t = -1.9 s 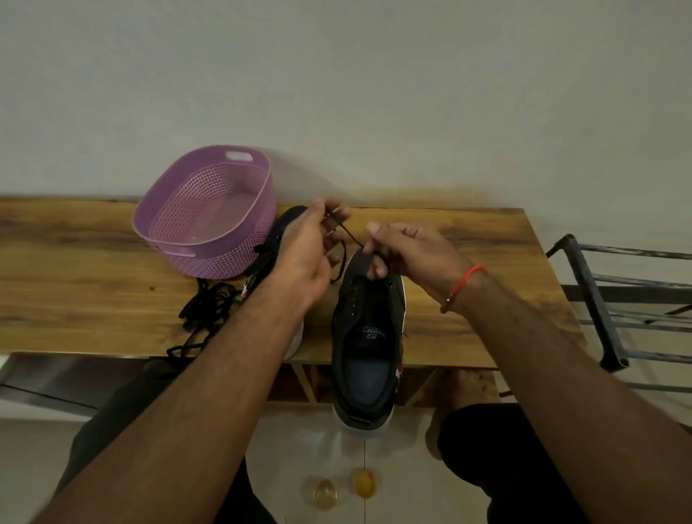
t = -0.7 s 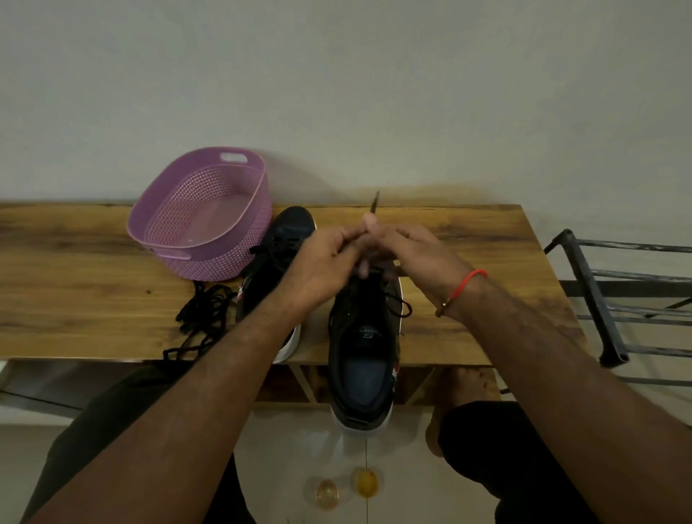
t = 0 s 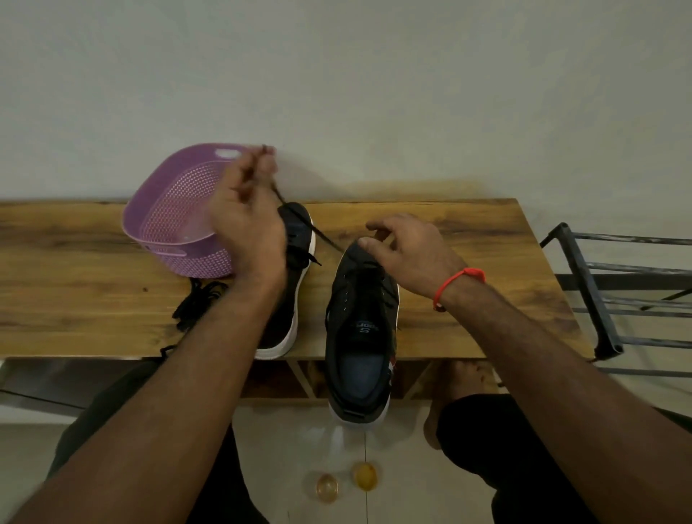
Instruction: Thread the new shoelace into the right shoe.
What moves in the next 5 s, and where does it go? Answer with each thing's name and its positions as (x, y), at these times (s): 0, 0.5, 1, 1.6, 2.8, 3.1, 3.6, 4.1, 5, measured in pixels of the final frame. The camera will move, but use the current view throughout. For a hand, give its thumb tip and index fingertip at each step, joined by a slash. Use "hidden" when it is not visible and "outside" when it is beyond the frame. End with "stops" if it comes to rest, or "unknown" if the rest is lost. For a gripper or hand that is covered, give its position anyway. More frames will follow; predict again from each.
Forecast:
black shoelace: (322, 236) (323, 273) (311, 312) (388, 289) (379, 281) (395, 298) (411, 297) (381, 279) (395, 290)
left hand: (266, 160)/(263, 150) (289, 165)/(294, 165) (330, 191)/(330, 183) (382, 285)/(375, 282) (336, 273)/(348, 259) (343, 276)/(349, 259) (346, 277)/(344, 267) (344, 276)/(339, 280) (338, 281)/(331, 280)
right hand: (361, 237)/(365, 224) (380, 274)/(392, 283) (363, 266)/(373, 257) (399, 293)/(389, 294) (390, 290)/(392, 292) (421, 288)/(419, 286) (467, 324)/(474, 316) (393, 297)/(399, 295) (404, 296)/(410, 296)

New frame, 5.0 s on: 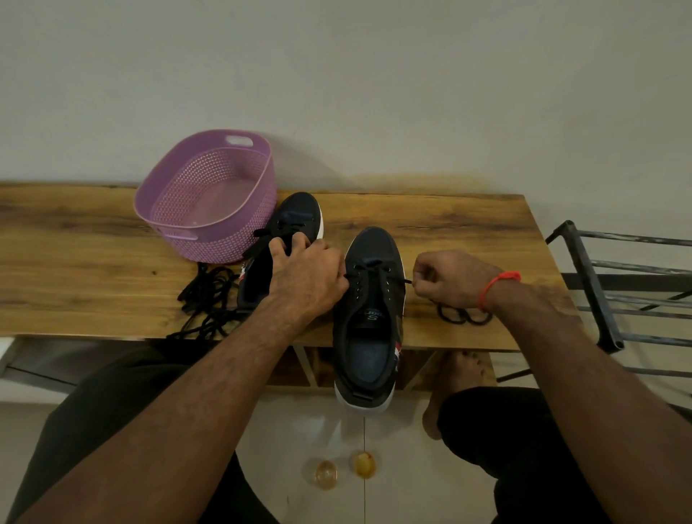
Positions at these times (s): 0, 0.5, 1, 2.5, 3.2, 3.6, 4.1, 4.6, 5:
black shoelace: (402, 280) (391, 276) (382, 266) (452, 127) (494, 49) (482, 28) (468, 29) (451, 54) (430, 285)
left hand: (346, 269)/(339, 268) (349, 263)/(342, 267) (329, 226)/(340, 223) outside unknown
right hand: (411, 285)/(416, 286) (400, 282)/(401, 281) (400, 260)/(395, 250) outside unknown

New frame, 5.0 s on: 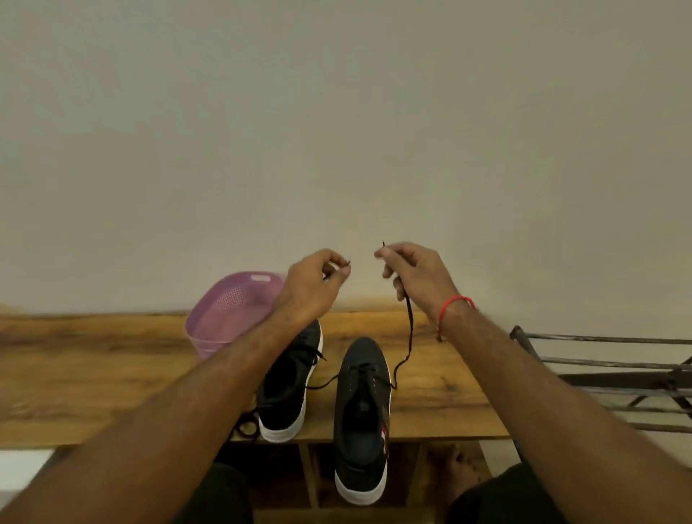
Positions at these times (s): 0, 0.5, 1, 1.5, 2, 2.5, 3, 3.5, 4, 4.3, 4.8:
black shoelace: (396, 373) (360, 366) (358, 370) (370, 374) (356, 374) (354, 377) (358, 379) (354, 379) (358, 372) stops
left hand: (349, 265)/(349, 265) (346, 370)/(343, 370) (339, 376)/(332, 375) (345, 372)/(342, 376) (351, 371)/(345, 371) (356, 379)/(350, 377) (358, 377)/(349, 378) (356, 382)/(349, 382) (346, 367)/(341, 370) (340, 355)/(337, 359) (341, 350)/(333, 355)
right hand: (386, 251)/(377, 256) (363, 356)/(360, 362) (363, 367)/(366, 371) (379, 350)/(374, 353) (361, 371)/(362, 369) (356, 368)/(361, 370) (361, 372)/(366, 372) (354, 375)/(361, 376) (376, 359)/(363, 355) (374, 363)/(364, 356) (385, 356)/(375, 355)

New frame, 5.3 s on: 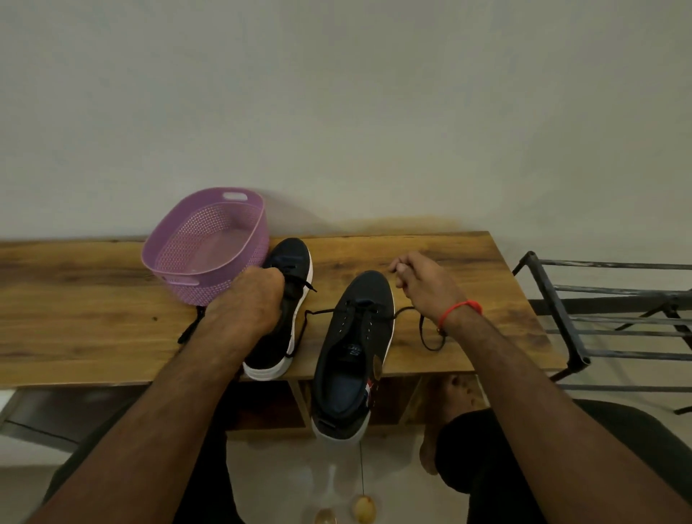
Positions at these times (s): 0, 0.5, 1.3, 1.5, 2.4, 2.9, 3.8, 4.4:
black shoelace: (357, 309) (371, 318) (410, 314) (422, 273) (436, 110) (442, 188) (353, 307) (354, 308)
left hand: (274, 310)/(273, 295) (205, 380)/(210, 370) (363, 269)/(375, 263) (394, 96)/(394, 87) outside outside (358, 321)/(348, 311) (353, 315)/(341, 314)
right hand: (402, 263)/(389, 269) (404, 264)/(393, 263) (395, 247)/(388, 234) (414, 135)/(415, 127) outside outside (368, 304)/(364, 302) (367, 303)/(362, 301)

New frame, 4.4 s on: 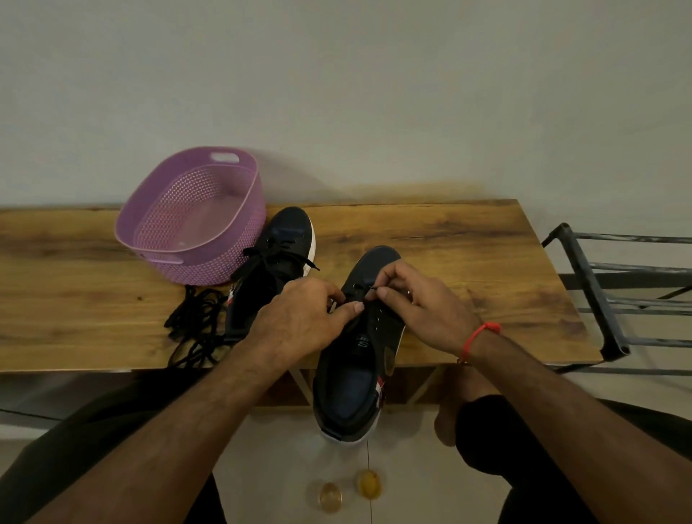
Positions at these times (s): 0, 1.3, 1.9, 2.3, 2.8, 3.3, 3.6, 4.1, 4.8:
black sneaker with white sole: (358, 344) (382, 354) stops
black shoelace: (364, 293) (351, 316) (337, 293) (337, 325) (350, 315) (339, 324) (334, 326) (349, 305) (344, 317)
left hand: (364, 301)/(349, 298) (351, 302)/(366, 311) (275, 233)/(291, 234) (342, 284)/(342, 294) (355, 314)/(348, 306) (350, 342)/(331, 370) (342, 395)/(337, 400) (326, 324)/(336, 297) (337, 272)/(337, 267)
right hand: (381, 287)/(374, 285) (363, 307)/(364, 308) (352, 315)/(357, 301) (358, 319)/(358, 297) (361, 320)/(358, 297) (364, 320)/(357, 299) (364, 322)/(358, 300) (404, 298)/(382, 277) (385, 318)/(395, 307)

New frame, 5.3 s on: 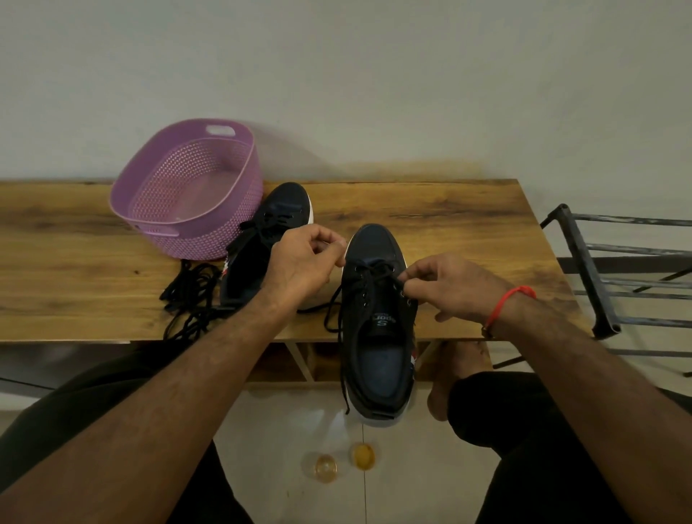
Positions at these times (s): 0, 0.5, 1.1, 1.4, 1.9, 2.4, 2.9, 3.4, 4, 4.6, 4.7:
black shoelace: (335, 295) (334, 298) (389, 276) (392, 276) (399, 281) (400, 280) (422, 282) (413, 294) (413, 304) stops
left hand: (344, 238)/(346, 240) (332, 235)/(330, 232) (392, 280)/(390, 275) (394, 281)/(391, 277) (400, 284)/(397, 282) (400, 283)/(395, 279) (369, 257)/(373, 249) (346, 256)/(359, 243) stops
right hand: (397, 284)/(393, 285) (407, 283)/(402, 285) (408, 283)/(401, 290) (409, 285)/(401, 289) (412, 280)/(402, 285) (404, 281)/(401, 284) (470, 268)/(481, 268) (454, 313)/(455, 316) (449, 315)/(455, 321) (442, 327)/(450, 323) (450, 317)/(454, 315)

